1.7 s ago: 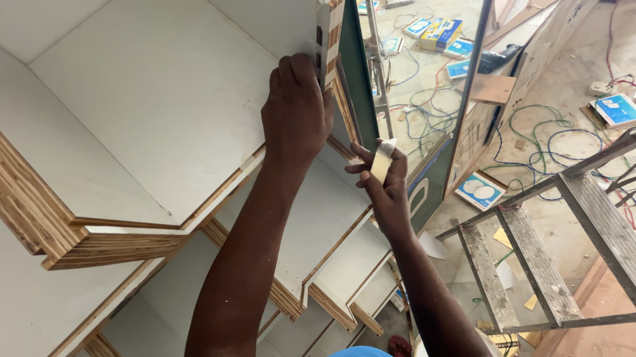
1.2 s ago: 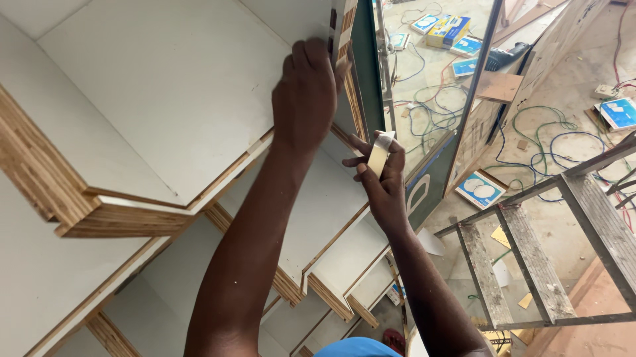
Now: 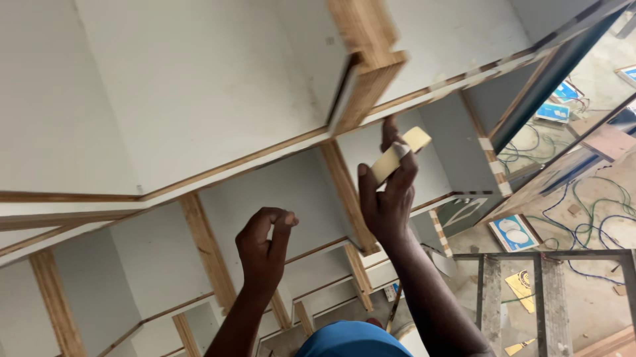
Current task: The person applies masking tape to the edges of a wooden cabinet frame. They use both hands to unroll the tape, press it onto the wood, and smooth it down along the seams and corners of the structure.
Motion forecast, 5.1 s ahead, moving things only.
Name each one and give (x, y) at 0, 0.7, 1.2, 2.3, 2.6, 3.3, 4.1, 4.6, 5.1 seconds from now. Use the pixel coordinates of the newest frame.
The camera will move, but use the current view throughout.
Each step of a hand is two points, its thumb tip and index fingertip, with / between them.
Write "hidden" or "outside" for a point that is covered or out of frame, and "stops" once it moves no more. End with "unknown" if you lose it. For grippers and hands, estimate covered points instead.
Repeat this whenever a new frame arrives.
roll of cream masking tape: (399, 156) (311, 187) (360, 223) (433, 234) (418, 175) (383, 145) (382, 146) (382, 150) (380, 152)
left hand: (289, 217)/(291, 220) (226, 252)/(234, 260) (251, 199)/(265, 164) (333, 149)/(332, 141) (328, 146)/(323, 139) (320, 143)/(327, 140) (320, 144)/(316, 135) (326, 146)/(332, 142) (327, 161)/(334, 140)
right hand: (368, 165)/(398, 141) (281, 191)/(302, 174) (340, 224)/(368, 200) (415, 236)/(429, 216) (373, 189)/(384, 181) (347, 163)/(355, 151) (347, 161)/(355, 151) (345, 168)/(356, 154) (349, 167)/(358, 153)

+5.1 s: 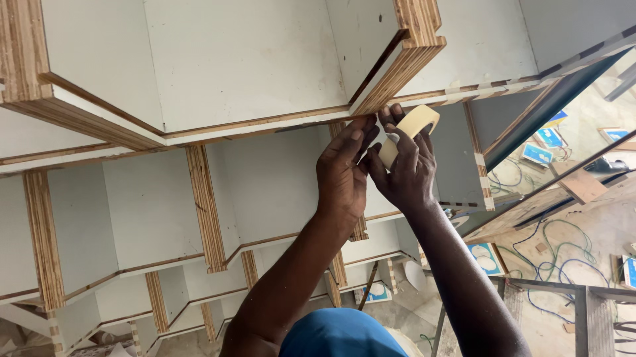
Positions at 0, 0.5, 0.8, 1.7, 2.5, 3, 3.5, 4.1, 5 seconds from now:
roll of cream masking tape: (408, 134) (408, 134) (407, 134) (405, 134) (416, 176) (420, 183) (425, 149) (409, 152) hidden
left hand: (357, 135)/(364, 120) (362, 122)/(363, 119) (365, 122)/(362, 116) (359, 126)/(364, 119) (419, 181)/(412, 139) (427, 155)/(422, 154) (443, 101)/(454, 94) (435, 91)/(443, 86) (422, 86)/(444, 64)
right hand: (375, 144)/(390, 130) (371, 145)/(389, 129) (370, 144)/(389, 130) (369, 142)/(385, 129) (398, 193)/(415, 159) (411, 191)/(410, 160) (429, 145)/(425, 127) (419, 125)/(411, 117) (397, 110)/(398, 117)

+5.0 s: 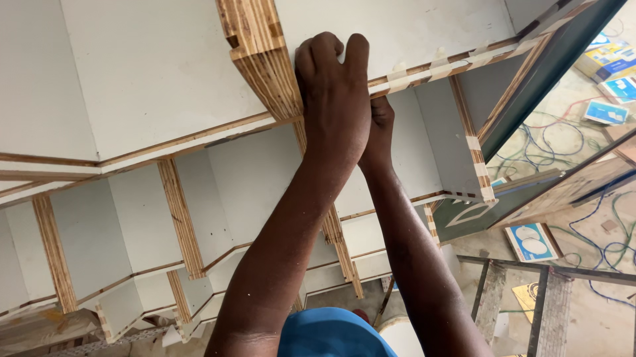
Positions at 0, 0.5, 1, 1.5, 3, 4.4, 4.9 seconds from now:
left hand: (346, 80)/(359, 53) (358, 100)/(357, 74) (364, 95)/(362, 87) (363, 97)/(362, 97) (325, 161)/(326, 157) unknown
right hand: (347, 103)/(349, 111) (348, 94)/(342, 101) (353, 96)/(349, 96) (348, 100)/(350, 86) (336, 196)/(351, 157) (320, 134)/(323, 118) (315, 138)/(313, 130)

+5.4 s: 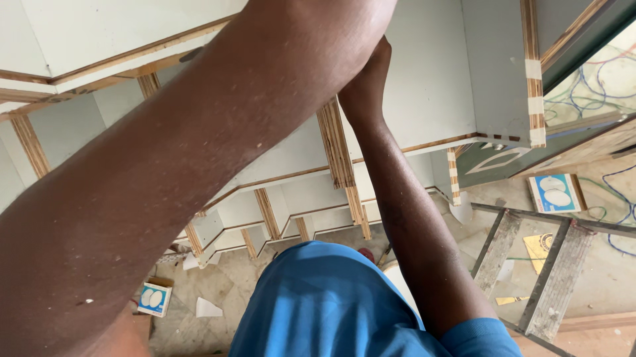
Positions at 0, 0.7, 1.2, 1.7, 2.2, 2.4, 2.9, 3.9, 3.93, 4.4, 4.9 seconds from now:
roll of cream masking tape: hidden hidden hidden hidden hidden hidden hidden (307, 68) (302, 65) (476, 68) (493, 22)
left hand: (326, 20)/(308, 5) (328, 11)/(305, 5) (328, 8)/(303, 12) (332, 3)/(307, 10) outside (355, 3)/(344, 0) (359, 4)/outside (237, 214)/(223, 193) (234, 216)/(219, 196) (191, 230)/(180, 215) (193, 231)/(186, 220)
right hand: (330, 46)/(342, 43) (348, 15)/(345, 29) (349, 16)/(351, 35) (345, 17)/(347, 18) outside outside outside (319, 62)/(339, 16) (317, 62)/(339, 13) (334, 55)/outside outside

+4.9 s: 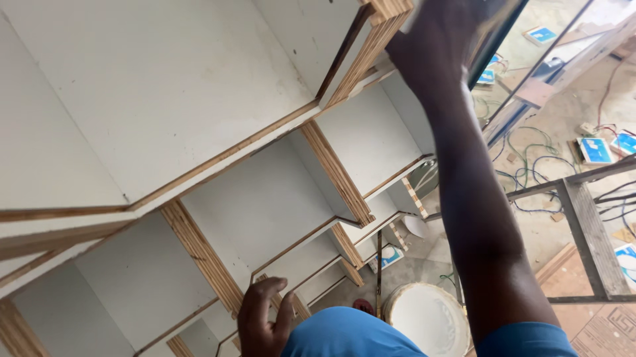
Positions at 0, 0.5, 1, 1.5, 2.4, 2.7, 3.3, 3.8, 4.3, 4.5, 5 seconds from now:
roll of cream masking tape: (517, 63) (510, 47) (427, 96) (377, 197) (385, 199) (384, 171) (392, 144) (385, 130) (374, 132) (372, 135) hidden
left hand: (289, 293)/(282, 284) (285, 287)/(281, 283) (290, 284)/(287, 277) (333, 230)/(323, 208) (375, 178)/(372, 175) (378, 162)/(372, 149) (391, 116)/(392, 115) (383, 92)/(388, 95) (391, 89)/(393, 91) (390, 89)/(392, 91) (379, 82)/(381, 78)
right hand: (383, 20)/outside (406, 66)/(501, 22) (400, 78)/(451, 75) (358, 219)/(380, 165) (387, 210)/(411, 156) (377, 190)/(393, 144) (386, 153)/(384, 121) (381, 123)/(367, 111) (377, 119)/(362, 124) (374, 119)/(362, 128) (360, 106)/(345, 117)

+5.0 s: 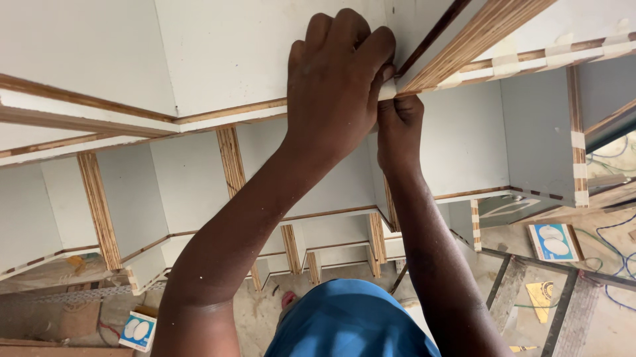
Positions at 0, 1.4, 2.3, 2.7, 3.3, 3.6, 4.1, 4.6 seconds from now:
roll of cream masking tape: hidden hidden (377, 110) (380, 109) (401, 90) (377, 148) (319, 184) (355, 144)
left hand: (387, 61)/(383, 56) (376, 76)/(368, 80) (371, 62)/(366, 61) (366, 60)/(359, 60) (368, 76)/(370, 49) (327, 156)/(315, 127) (321, 186)/(311, 177) (361, 98)/(344, 99)
right hand: (383, 85)/(366, 94) (373, 81)/(363, 77) (409, 84)/(409, 62) (407, 81)/(421, 55) (387, 88)/(405, 63) (370, 152)/(381, 125) (315, 204)/(338, 152) (359, 150)/(385, 119)

